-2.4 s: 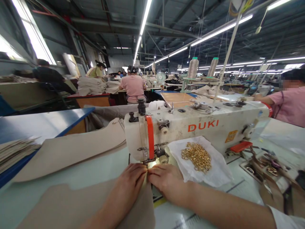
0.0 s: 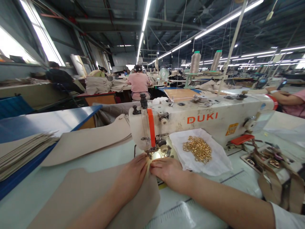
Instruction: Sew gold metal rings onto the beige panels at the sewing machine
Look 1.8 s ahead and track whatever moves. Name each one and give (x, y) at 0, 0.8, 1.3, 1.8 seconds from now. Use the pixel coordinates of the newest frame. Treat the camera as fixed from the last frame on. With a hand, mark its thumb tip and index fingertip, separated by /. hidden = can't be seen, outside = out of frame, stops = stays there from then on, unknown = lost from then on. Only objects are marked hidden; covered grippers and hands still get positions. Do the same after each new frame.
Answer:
beige fabric panel: (102, 198) outside (50, 226) (54, 222)
left hand: (147, 163)/(152, 159) (127, 178)/(127, 181) (120, 192)/(122, 182) (121, 187)/(123, 185)
right hand: (154, 172)/(150, 174) (125, 200)/(128, 199) outside/(97, 222) (117, 226)/(111, 219)

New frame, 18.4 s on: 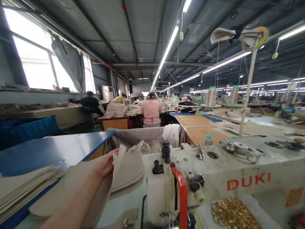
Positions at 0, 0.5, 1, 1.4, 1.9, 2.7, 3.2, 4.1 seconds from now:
beige fabric panel: (117, 222) (117, 222) (117, 222) outside outside outside outside hidden
left hand: (122, 148)/(124, 151) (133, 152)/(132, 153) (123, 190)/(124, 189) (133, 227)/outside (133, 226)/outside (131, 213)/(134, 217) (132, 216)/(134, 218) outside

